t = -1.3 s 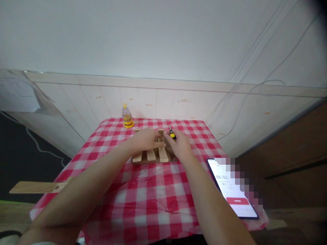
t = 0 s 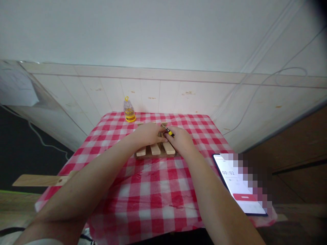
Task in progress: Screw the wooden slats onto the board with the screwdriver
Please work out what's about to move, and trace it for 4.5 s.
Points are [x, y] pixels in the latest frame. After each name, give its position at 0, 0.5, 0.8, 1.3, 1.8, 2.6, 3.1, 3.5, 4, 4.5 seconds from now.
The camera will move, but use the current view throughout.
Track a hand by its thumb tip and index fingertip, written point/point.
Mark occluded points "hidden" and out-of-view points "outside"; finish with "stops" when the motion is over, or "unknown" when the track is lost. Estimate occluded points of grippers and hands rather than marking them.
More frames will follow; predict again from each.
yellow and black screwdriver: [170, 133] [169, 133] [170, 133] [170, 133] [170, 132] [172, 132] [171, 134] [171, 133] [179, 126] [184, 123]
left hand: [167, 139]/[164, 134] [167, 139]/[163, 135] [166, 141]/[165, 136] [158, 142]/[156, 142] [164, 140]/[159, 141] [159, 136]/[161, 138] [156, 135]/[162, 136] [157, 135]/[162, 137] [159, 137]/[163, 133] [160, 137]/[164, 136]
right hand: [166, 134]/[164, 132] [168, 135]/[164, 132] [166, 134]/[163, 132] [167, 134]/[165, 132] [167, 134]/[164, 131] [168, 133]/[167, 132] [166, 135]/[164, 136] [166, 134]/[163, 135] [179, 128]/[174, 119] [181, 128]/[186, 112]

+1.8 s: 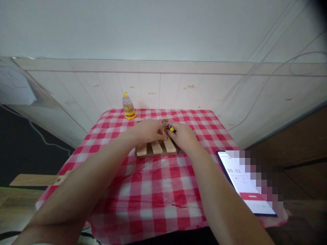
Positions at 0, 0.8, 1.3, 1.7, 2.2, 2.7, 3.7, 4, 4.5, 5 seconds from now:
yellow and black screwdriver: [172, 129] [173, 129] [173, 131] [173, 130] [181, 122] [186, 119] [187, 121] stops
left hand: [165, 137]/[160, 139] [160, 133]/[162, 136] [156, 132]/[163, 133] [157, 132]/[163, 134] [160, 134]/[164, 130] [161, 134]/[165, 133] [166, 134]/[166, 131] [162, 129]/[166, 130] [159, 125]/[161, 131] [165, 131]/[165, 132]
right hand: [168, 130]/[165, 128] [169, 130]/[168, 129] [167, 132]/[165, 133] [167, 131]/[164, 132] [181, 125]/[176, 115] [183, 124]/[188, 107] [180, 117]/[177, 127] [180, 116]/[181, 121] [183, 119]/[189, 118] [188, 114]/[182, 118]

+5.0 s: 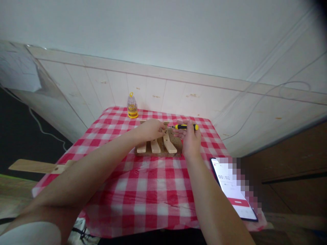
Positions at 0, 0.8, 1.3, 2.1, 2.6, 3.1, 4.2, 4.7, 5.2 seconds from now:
yellow and black screwdriver: [184, 127] [182, 127] [180, 127] [174, 124] [166, 117] [167, 117] stops
right hand: [189, 120]/[183, 123] [185, 121]/[184, 124] [182, 121]/[181, 124] [170, 120]/[174, 120] [160, 107]/[163, 108] [166, 109]/[163, 113] [164, 108]/[165, 113] [168, 111]/[166, 114] [172, 112]/[165, 109]

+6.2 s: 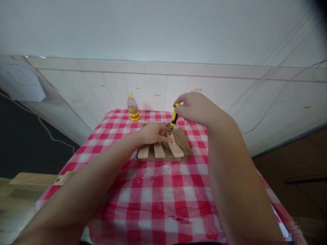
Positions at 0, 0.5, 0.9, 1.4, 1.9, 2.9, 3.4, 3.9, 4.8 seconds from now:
left hand: [173, 142]/[172, 133] [173, 141]/[171, 131] [173, 141]/[172, 132] [172, 142]/[171, 131] [173, 142]/[170, 137] [170, 136]/[170, 133] stops
right hand: [175, 110]/[174, 110] [176, 108]/[174, 108] [174, 107]/[185, 117] [178, 107]/[176, 112] [170, 108]/[168, 109] [172, 107]/[174, 113] [170, 110]/[167, 114] [169, 109]/[168, 114] [168, 109]/[164, 110]

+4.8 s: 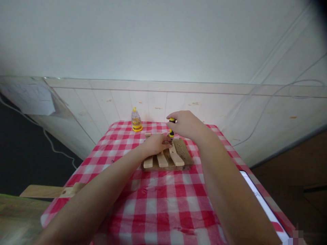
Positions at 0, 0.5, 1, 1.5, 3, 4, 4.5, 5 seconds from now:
right hand: [169, 122]/[166, 123] [169, 122]/[172, 125] [176, 122]/[178, 123] [176, 127]/[176, 132] [168, 123]/[177, 125] [163, 121]/[173, 126] [168, 121]/[174, 124] [165, 124]/[174, 126]

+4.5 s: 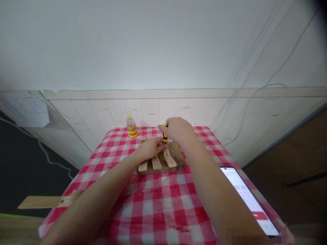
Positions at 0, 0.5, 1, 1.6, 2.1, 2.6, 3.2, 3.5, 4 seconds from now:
left hand: [166, 146]/[166, 145] [166, 145]/[165, 147] [170, 154]/[164, 148] [169, 153]/[163, 153] [169, 153]/[164, 152] [164, 156]/[165, 151] stops
right hand: [160, 126]/[167, 128] [158, 128]/[167, 130] [163, 128]/[167, 129] [162, 130]/[166, 134] [170, 130]/[164, 128] [167, 130]/[166, 130] [166, 127]/[173, 130] [169, 132]/[166, 132] [168, 131]/[167, 128]

